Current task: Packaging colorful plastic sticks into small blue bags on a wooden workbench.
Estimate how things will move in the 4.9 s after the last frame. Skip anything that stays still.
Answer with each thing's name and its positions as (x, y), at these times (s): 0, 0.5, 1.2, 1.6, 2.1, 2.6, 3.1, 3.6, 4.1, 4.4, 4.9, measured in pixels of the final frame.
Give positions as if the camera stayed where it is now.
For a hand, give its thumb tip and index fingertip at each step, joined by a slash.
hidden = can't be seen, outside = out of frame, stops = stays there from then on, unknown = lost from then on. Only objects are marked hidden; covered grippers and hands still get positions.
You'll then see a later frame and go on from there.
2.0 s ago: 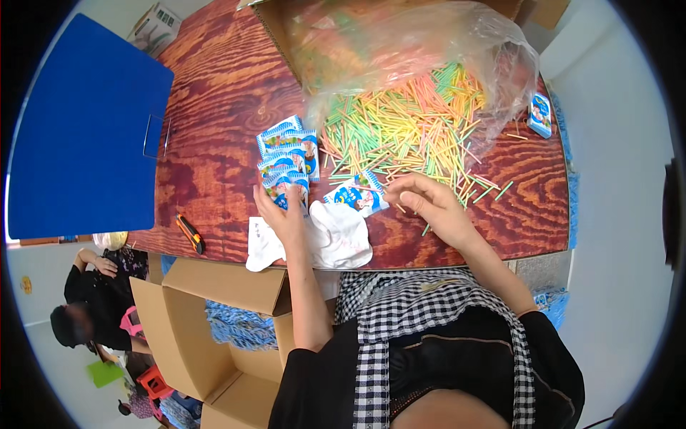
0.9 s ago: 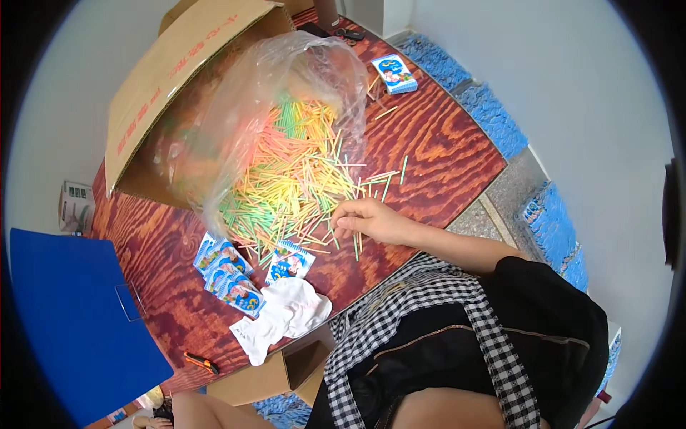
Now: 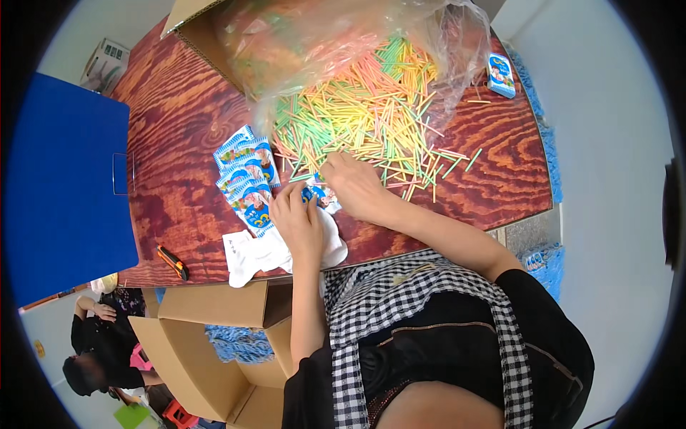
small blue printed bag: (319, 194) (332, 193) (349, 198) (356, 190) (353, 189) (334, 183) (326, 167) (359, 140) (339, 140) (365, 144) (312, 137)
bunch of mostly yellow plastic sticks: hidden hidden hidden hidden (392, 120) (403, 138) (383, 157) (379, 170) (372, 160) (368, 176) (379, 159)
left hand: (312, 197)/(305, 190) (309, 189)/(304, 186) (338, 199)/(332, 206) (346, 193)/(345, 201) (342, 192)/(344, 193) (324, 184)/(332, 183) (326, 174)/(336, 161) (353, 143)/(369, 139) (338, 139)/(352, 137) (359, 142)/(375, 145) (315, 142)/(327, 140)
right hand: (331, 183)/(334, 175) (359, 172)/(358, 154) (363, 181)/(372, 181) (388, 134)/(401, 117) (382, 129)/(394, 122) (397, 127)/(392, 130) (382, 153)/(377, 160) (371, 172)/(365, 182) (369, 170)/(377, 184) (367, 189)/(360, 198) (369, 174)/(362, 173)

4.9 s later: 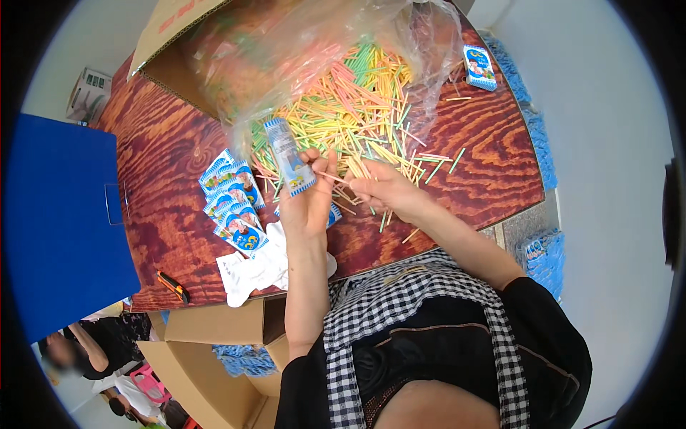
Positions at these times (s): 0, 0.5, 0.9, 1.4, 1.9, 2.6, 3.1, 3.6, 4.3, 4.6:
small blue printed bag: (289, 157) (291, 165) (305, 157) (305, 166) (327, 187) (303, 201) (313, 202) (390, 216) (313, 212) (317, 211)
bunch of mostly yellow plastic sticks: (359, 172) (359, 176) (352, 144) (351, 181) (363, 176) (387, 177) (403, 178) (392, 184) (375, 195) (376, 194)
left hand: (292, 162)/(304, 159) (291, 168)/(306, 167) (309, 156)/(320, 147) (312, 169)/(332, 147) (322, 200)/(331, 187) (292, 208)/(312, 191) (307, 209)/(324, 199) (373, 215)/(374, 209) (304, 213)/(314, 216) (309, 215)/(316, 215)
right hand: (350, 188)/(344, 187) (349, 167)/(350, 185) (334, 147)/(330, 147) (334, 185)/(327, 179) (355, 184)/(351, 187) (459, 170)/(455, 159) (403, 182)/(390, 187) (372, 212)/(358, 198) (359, 203)/(356, 209) (361, 203)/(357, 209)

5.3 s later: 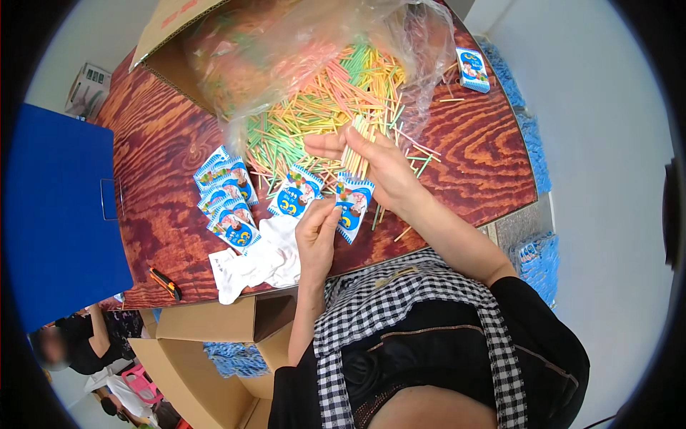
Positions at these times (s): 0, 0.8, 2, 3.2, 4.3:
small blue printed bag: (352, 206) (340, 202) (236, 229) (233, 234) (233, 234)
small blue printed bag: (295, 193) (295, 193) (295, 193) (289, 203) (312, 199)
left hand: (338, 212)/(340, 207) (335, 208)/(331, 196) (220, 228)/(210, 227) (276, 199)/(271, 199) (300, 208)/(304, 206)
right hand: (354, 124)/(336, 140) (332, 176)/(307, 178) (342, 196)/(345, 193) (293, 184)/(300, 177) (366, 93)/(382, 89)

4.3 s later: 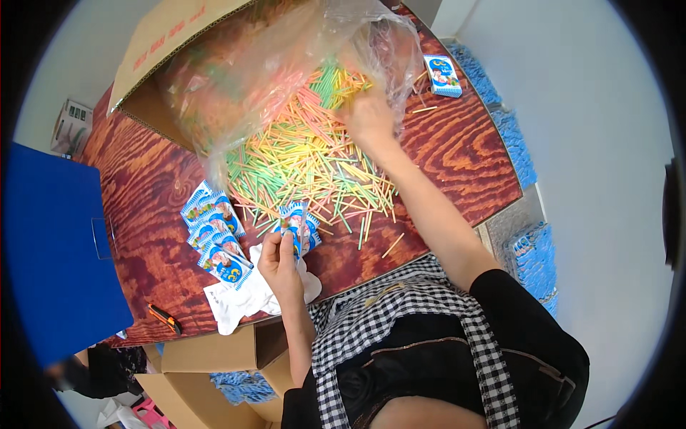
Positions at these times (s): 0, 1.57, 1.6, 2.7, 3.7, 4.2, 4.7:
small blue printed bag: (294, 227) (274, 235) (273, 236) (300, 172) (286, 188) (306, 150) (299, 187)
bunch of pink and yellow plastic sticks: hidden (310, 119) (308, 123) hidden (320, 182) (328, 179) (337, 178)
left hand: (285, 236)/(289, 234) (276, 242)/(276, 238) (276, 242)/(276, 238) (301, 172)/(306, 171) (292, 181)/(297, 170) (303, 164)/(307, 157) (297, 185)/(304, 175)
right hand: (338, 114)/(353, 108) (319, 132)/(327, 120) (318, 137)/(327, 126) (313, 209)/(317, 210) (305, 188)/(304, 179) (320, 191)/(313, 180) (318, 184)/(313, 174)

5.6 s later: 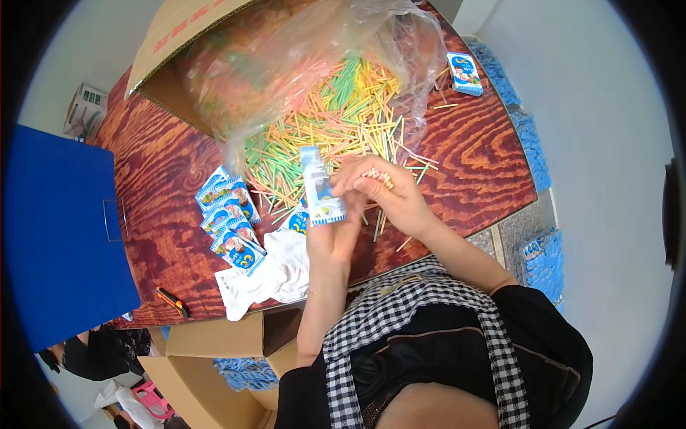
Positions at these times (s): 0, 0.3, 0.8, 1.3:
small blue printed bag: (320, 188) (331, 209) (339, 220) (332, 227)
bunch of pink and yellow plastic sticks: (376, 178) (390, 161) (380, 165) (372, 182)
left hand: (322, 184)/(326, 173) (322, 214)/(318, 210) (330, 222)/(328, 218) (323, 230)/(322, 224)
right hand: (356, 180)/(351, 186) (387, 147)/(374, 158) (363, 165)/(351, 171) (356, 189)/(344, 191)

